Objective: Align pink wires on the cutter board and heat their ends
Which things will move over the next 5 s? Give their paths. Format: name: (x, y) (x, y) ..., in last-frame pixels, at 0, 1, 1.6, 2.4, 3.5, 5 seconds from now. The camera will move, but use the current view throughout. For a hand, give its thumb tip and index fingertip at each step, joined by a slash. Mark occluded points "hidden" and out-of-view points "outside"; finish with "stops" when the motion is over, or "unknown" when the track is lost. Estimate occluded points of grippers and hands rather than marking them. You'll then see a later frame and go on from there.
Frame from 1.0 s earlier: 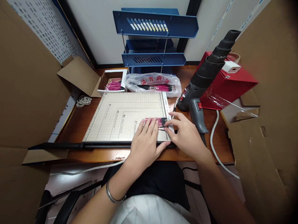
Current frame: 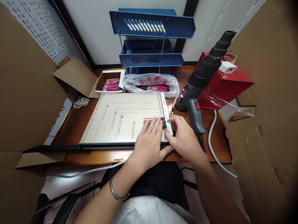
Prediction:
bunch of pink wires with black tips: (156, 123) (157, 124) (158, 125) (148, 125) (157, 125) (158, 125)
left hand: (174, 145)/(163, 122) (159, 133)/(157, 118) (160, 134)/(157, 119) (150, 135)/(146, 120) (157, 134)/(155, 120) (159, 135)/(156, 120)
right hand: (168, 129)/(167, 123) (163, 120)/(161, 119) (156, 125)/(157, 116) (143, 139)/(154, 121) (166, 117)/(169, 106) (165, 127)/(162, 122)

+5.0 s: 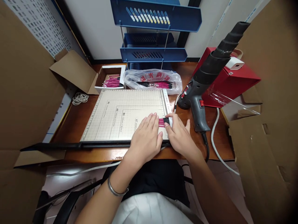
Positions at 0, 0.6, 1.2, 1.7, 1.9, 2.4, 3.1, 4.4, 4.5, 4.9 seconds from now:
right hand: (168, 124)/(165, 120) (168, 120)/(164, 120) (169, 119)/(165, 112) (168, 116)/(169, 107) (170, 117)/(168, 108) (170, 124)/(169, 114) (179, 119)/(175, 112) (168, 125)/(170, 113) (167, 123)/(170, 113) (170, 123)/(170, 113)

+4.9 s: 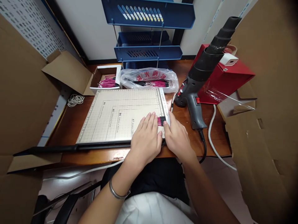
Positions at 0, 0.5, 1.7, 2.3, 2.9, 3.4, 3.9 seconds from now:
bunch of pink wires with black tips: (158, 121) (159, 122) (152, 122) stops
black heat gun: (198, 75) (198, 75) (198, 76) (198, 76) (198, 77) (213, 82) (275, 88)
left hand: (161, 132)/(157, 117) (160, 131)/(157, 117) (152, 131)/(142, 116) (151, 131)/(140, 117) (151, 132)/(141, 117) (151, 132)/(141, 117) (148, 131)/(141, 118)
right hand: (167, 121)/(167, 112) (163, 126)/(168, 111) (192, 111)/(196, 96) (209, 71)/(179, 80) (192, 87)/(179, 79) (205, 74)/(190, 82) (215, 98)/(217, 97)

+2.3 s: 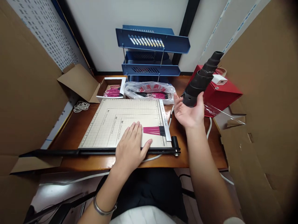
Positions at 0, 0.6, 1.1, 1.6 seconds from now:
black heat gun: (194, 92) (195, 92) (204, 100) (253, 107)
right hand: (203, 88)/(177, 94) (190, 101)/(178, 93) (197, 93)/(185, 98) (207, 113)/(209, 112)

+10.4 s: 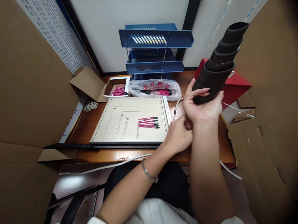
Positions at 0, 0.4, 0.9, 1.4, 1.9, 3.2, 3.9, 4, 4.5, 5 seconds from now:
bunch of pink wires with black tips: (148, 123) (149, 122) (150, 124) (154, 126) (153, 127) (152, 129) (153, 129) (153, 129) (152, 128) (145, 123)
black heat gun: (207, 90) (200, 89) (198, 91) stops
left hand: (194, 129)/(185, 131) (148, 121)/(140, 127) (150, 125)/(149, 127) (152, 127)/(150, 134) (152, 129)/(148, 132) (150, 129)/(147, 132) (151, 129)/(147, 133) (151, 129)/(147, 133) (153, 131)/(148, 130) (139, 125)/(141, 128)
right hand: (221, 88)/(197, 82) (207, 88)/(195, 85) (200, 93)/(183, 91) (155, 126)/(157, 131) (158, 130)/(160, 132) (154, 125)/(155, 128) (154, 125)/(155, 127) (154, 126)/(155, 127) (160, 129)/(158, 133) (162, 129)/(158, 133)

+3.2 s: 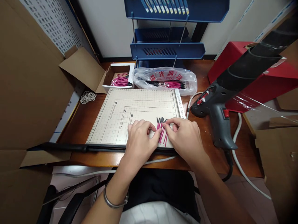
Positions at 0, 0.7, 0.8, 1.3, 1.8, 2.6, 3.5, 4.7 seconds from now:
bunch of pink wires with black tips: (161, 129) (161, 130) (162, 130) (161, 129) (153, 122) (120, 75) hidden hidden
left hand: (159, 129)/(155, 133) (160, 129)/(155, 134) (160, 129)/(155, 134) (162, 133)/(156, 131) (145, 124)/(147, 127) (124, 81)/(121, 79) (142, 72)/(143, 71) (172, 83)/(173, 85)
right hand: (164, 124)/(165, 128) (164, 125)/(164, 128) (164, 126)/(164, 128) (172, 131)/(168, 134) (174, 131)/(169, 135) (186, 137)/(179, 138) (182, 136)/(175, 138) (181, 136)/(177, 140)

